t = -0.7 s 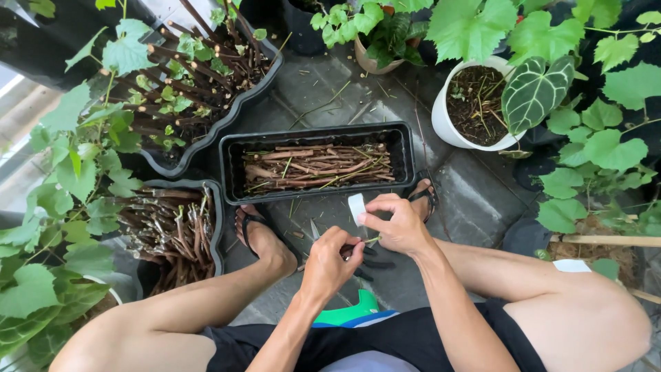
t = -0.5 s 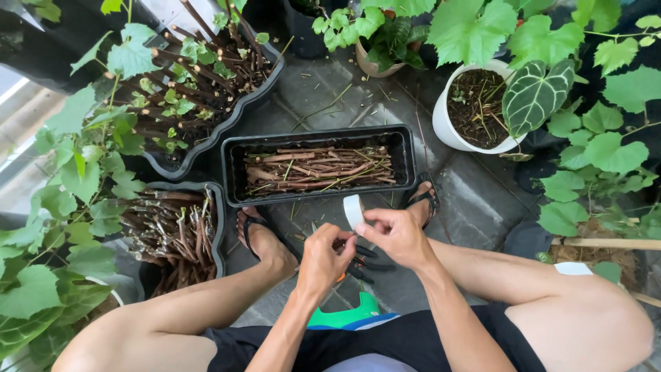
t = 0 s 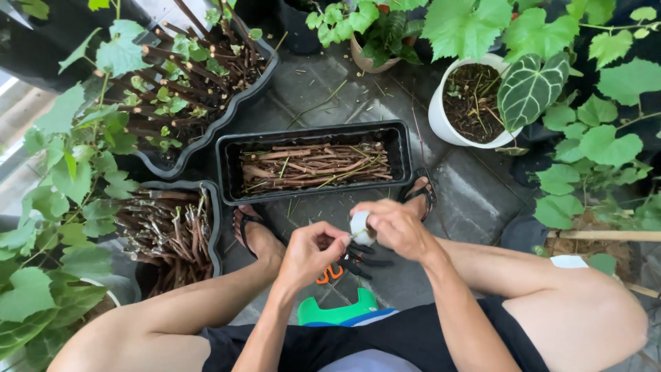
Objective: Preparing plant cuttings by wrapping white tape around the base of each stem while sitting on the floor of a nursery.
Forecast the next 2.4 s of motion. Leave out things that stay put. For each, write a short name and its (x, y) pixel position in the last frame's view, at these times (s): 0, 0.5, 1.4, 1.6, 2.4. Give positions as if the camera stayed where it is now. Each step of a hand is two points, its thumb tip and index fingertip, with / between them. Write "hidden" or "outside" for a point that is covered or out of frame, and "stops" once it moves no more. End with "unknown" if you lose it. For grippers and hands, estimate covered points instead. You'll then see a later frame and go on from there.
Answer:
white tape roll: (362, 226) (344, 216) (367, 225) (370, 219) (365, 219)
left hand: (345, 244)/(345, 241) (342, 242)/(342, 244) (338, 229)/(337, 229) (334, 225)/(339, 225) (336, 227)/(341, 227)
right hand: (373, 218)/(374, 234) (340, 233)/(357, 233) (375, 237)/(367, 230) (379, 235)/(369, 225) (369, 243)/(362, 230)

